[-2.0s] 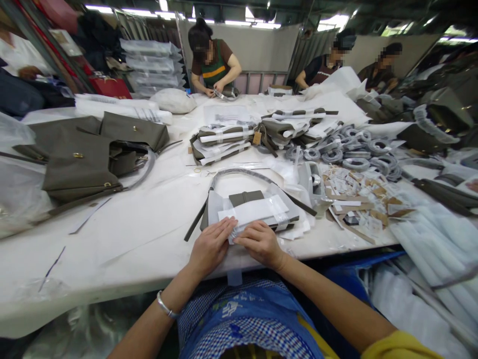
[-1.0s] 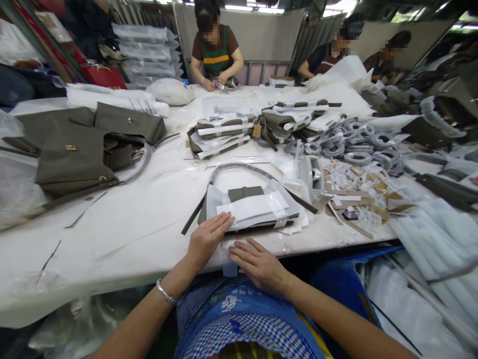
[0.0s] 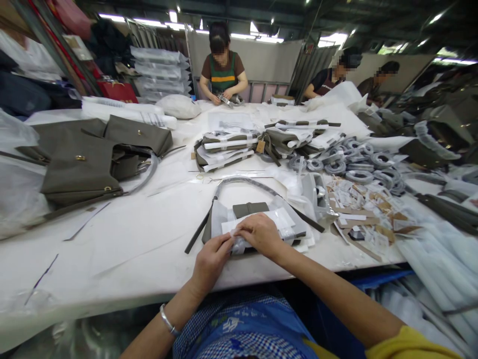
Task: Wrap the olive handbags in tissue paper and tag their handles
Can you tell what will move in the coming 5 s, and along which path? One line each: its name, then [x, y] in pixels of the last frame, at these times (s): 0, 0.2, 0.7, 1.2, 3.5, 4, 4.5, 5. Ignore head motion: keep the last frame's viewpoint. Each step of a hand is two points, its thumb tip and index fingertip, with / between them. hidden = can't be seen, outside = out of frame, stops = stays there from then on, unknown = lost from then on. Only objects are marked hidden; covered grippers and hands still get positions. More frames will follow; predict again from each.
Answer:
small white tissue strip: [238, 242] [236, 241] [236, 236] [235, 236] hidden hidden [234, 234] [233, 233]
right hand: [237, 231]/[236, 232] [232, 232]/[236, 231] [242, 215]/[240, 212] [329, 196]/[329, 203] unknown

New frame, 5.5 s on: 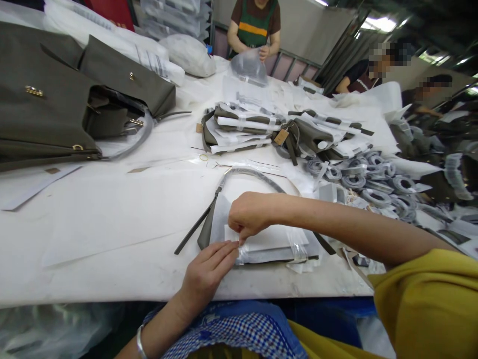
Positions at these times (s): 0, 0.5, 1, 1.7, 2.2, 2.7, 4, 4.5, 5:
olive handbag wrapped in tissue: [258, 234] [258, 234] [258, 234] [258, 234] [258, 234] [258, 234] hidden hidden [285, 215]
left hand: [229, 260]/[239, 252] [230, 258]/[242, 249] [231, 263]/[243, 252] [231, 262]/[246, 254] [242, 272]/[252, 259] [236, 260]/[250, 252] unknown
right hand: [242, 242]/[243, 233] [235, 236]/[236, 227] [231, 225]/[235, 210] [233, 230]/[225, 196] [234, 235]/[224, 200] [231, 228]/[228, 201] [346, 177]/[335, 169] unknown

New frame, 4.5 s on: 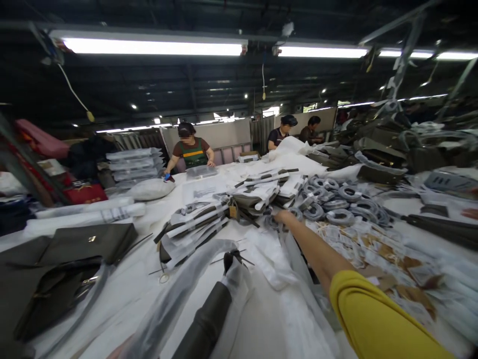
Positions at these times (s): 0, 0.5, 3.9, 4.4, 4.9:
olive handbag wrapped in tissue: hidden [197, 351] hidden outside outside
coiled strap in translucent wrap: hidden [283, 208] hidden outside outside
brown and white paper tag strip: hidden hidden [367, 314] outside [201, 347]

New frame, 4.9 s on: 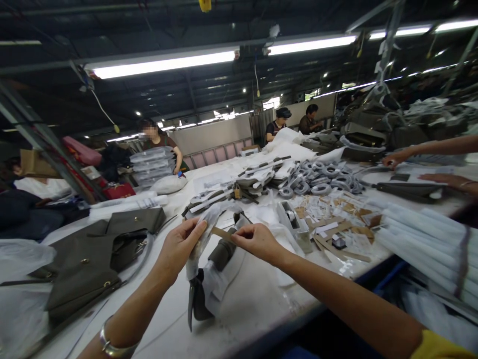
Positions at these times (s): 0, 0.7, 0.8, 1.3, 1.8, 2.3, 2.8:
coiled strap in translucent wrap: [207, 227] [205, 238] [205, 239] [207, 235] [208, 236] [209, 240] hidden
brown and white paper tag strip: [223, 234] [225, 238] [225, 238] [206, 229] [214, 233] stops
left hand: [208, 223]/[209, 225] [211, 226]/[214, 227] [210, 225]/[210, 219] [208, 225]/[206, 219] [214, 232]/[211, 224] [211, 237]/[212, 228] [211, 248]/[210, 224]
right hand: [231, 237]/[231, 242] [213, 224]/[213, 231] [211, 225]/[210, 230] [220, 230]/[215, 229] [216, 233]/[212, 230] [217, 232]/[216, 238] [215, 233]/[219, 240]

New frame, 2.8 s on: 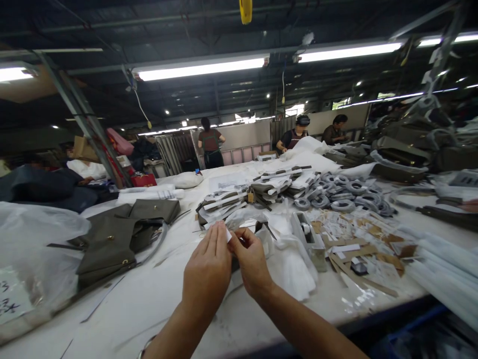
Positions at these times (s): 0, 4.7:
right hand: [230, 232]/[232, 240] [328, 253]/[320, 251]

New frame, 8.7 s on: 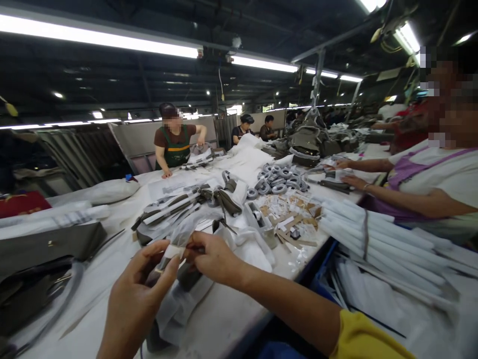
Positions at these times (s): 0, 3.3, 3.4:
olive handbag wrapped in tissue: [187, 284] [184, 259] [177, 269]
coiled strap in translucent wrap: [175, 251] [161, 242] [161, 242]
brown and white paper tag strip: [175, 252] [158, 235] [158, 235]
left hand: [177, 258]/[166, 245] [216, 227]/[212, 212] [230, 214]/[230, 203]
right hand: [182, 257]/[172, 252] [261, 175]/[260, 181] [256, 185]/[256, 192]

